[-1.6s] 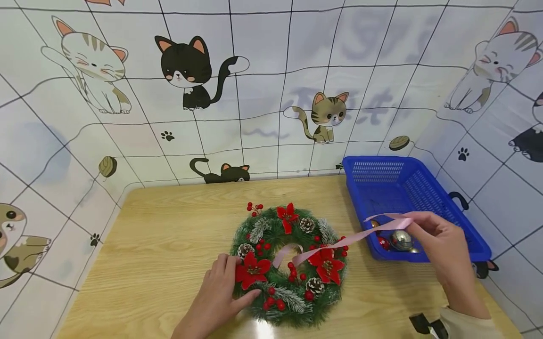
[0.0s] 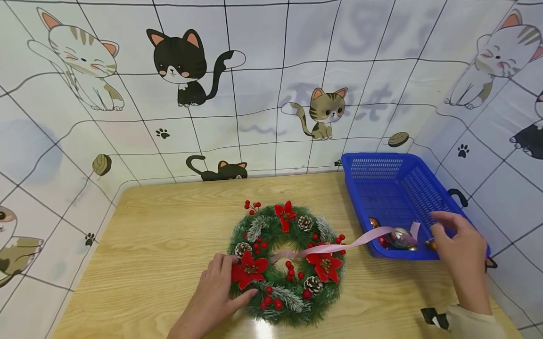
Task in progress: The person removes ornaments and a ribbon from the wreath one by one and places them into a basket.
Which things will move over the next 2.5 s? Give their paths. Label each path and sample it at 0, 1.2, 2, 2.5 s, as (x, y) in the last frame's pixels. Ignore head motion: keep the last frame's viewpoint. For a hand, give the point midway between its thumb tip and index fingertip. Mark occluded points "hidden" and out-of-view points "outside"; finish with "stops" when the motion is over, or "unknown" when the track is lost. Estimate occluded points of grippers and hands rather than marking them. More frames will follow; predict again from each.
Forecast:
pink satin ribbon: (361, 241) (348, 243) (383, 216) (414, 209)
right hand: (439, 220) (330, 253) (394, 219) (435, 213)

